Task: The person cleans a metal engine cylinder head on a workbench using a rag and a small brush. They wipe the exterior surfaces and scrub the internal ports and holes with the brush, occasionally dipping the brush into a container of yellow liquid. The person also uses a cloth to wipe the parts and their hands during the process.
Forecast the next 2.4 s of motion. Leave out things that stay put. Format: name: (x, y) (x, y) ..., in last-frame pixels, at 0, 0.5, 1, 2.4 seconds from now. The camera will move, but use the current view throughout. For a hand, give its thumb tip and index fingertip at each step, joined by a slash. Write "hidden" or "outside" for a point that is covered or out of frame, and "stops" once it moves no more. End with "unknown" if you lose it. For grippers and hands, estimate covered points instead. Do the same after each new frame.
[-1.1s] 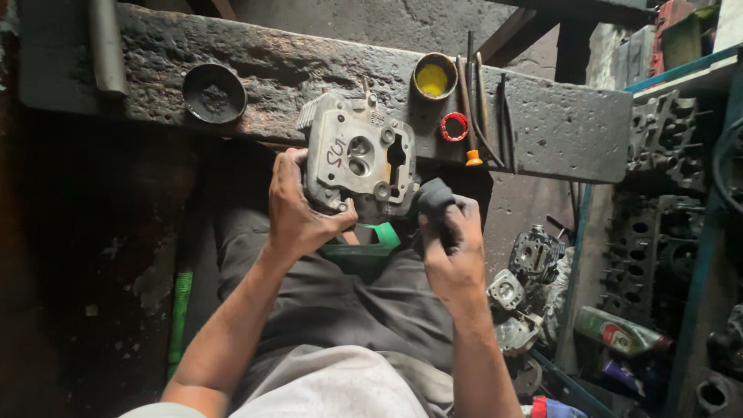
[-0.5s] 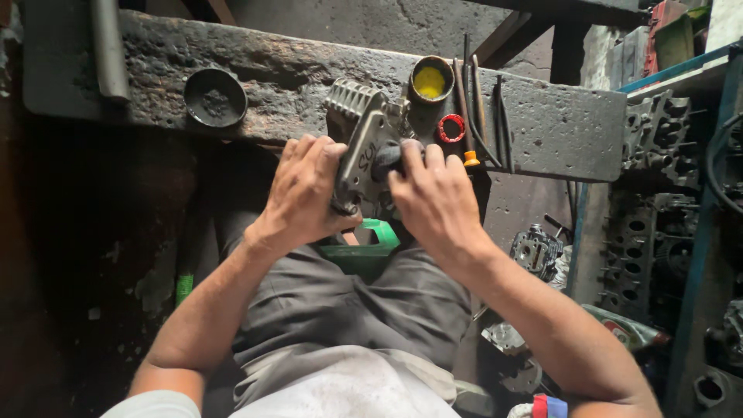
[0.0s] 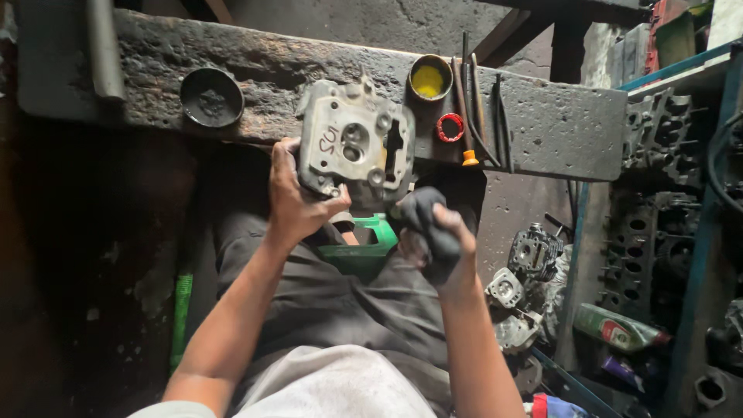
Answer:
dark gray rag: (430, 226) (400, 232) (358, 238) (349, 261)
left hand: (348, 195)/(310, 145) (340, 176)/(297, 133) (342, 223)/(356, 222) (333, 215)/(328, 193)
right hand: (442, 209)/(403, 210) (388, 255)/(397, 240) (365, 281)/(371, 260) (359, 299)/(361, 283)

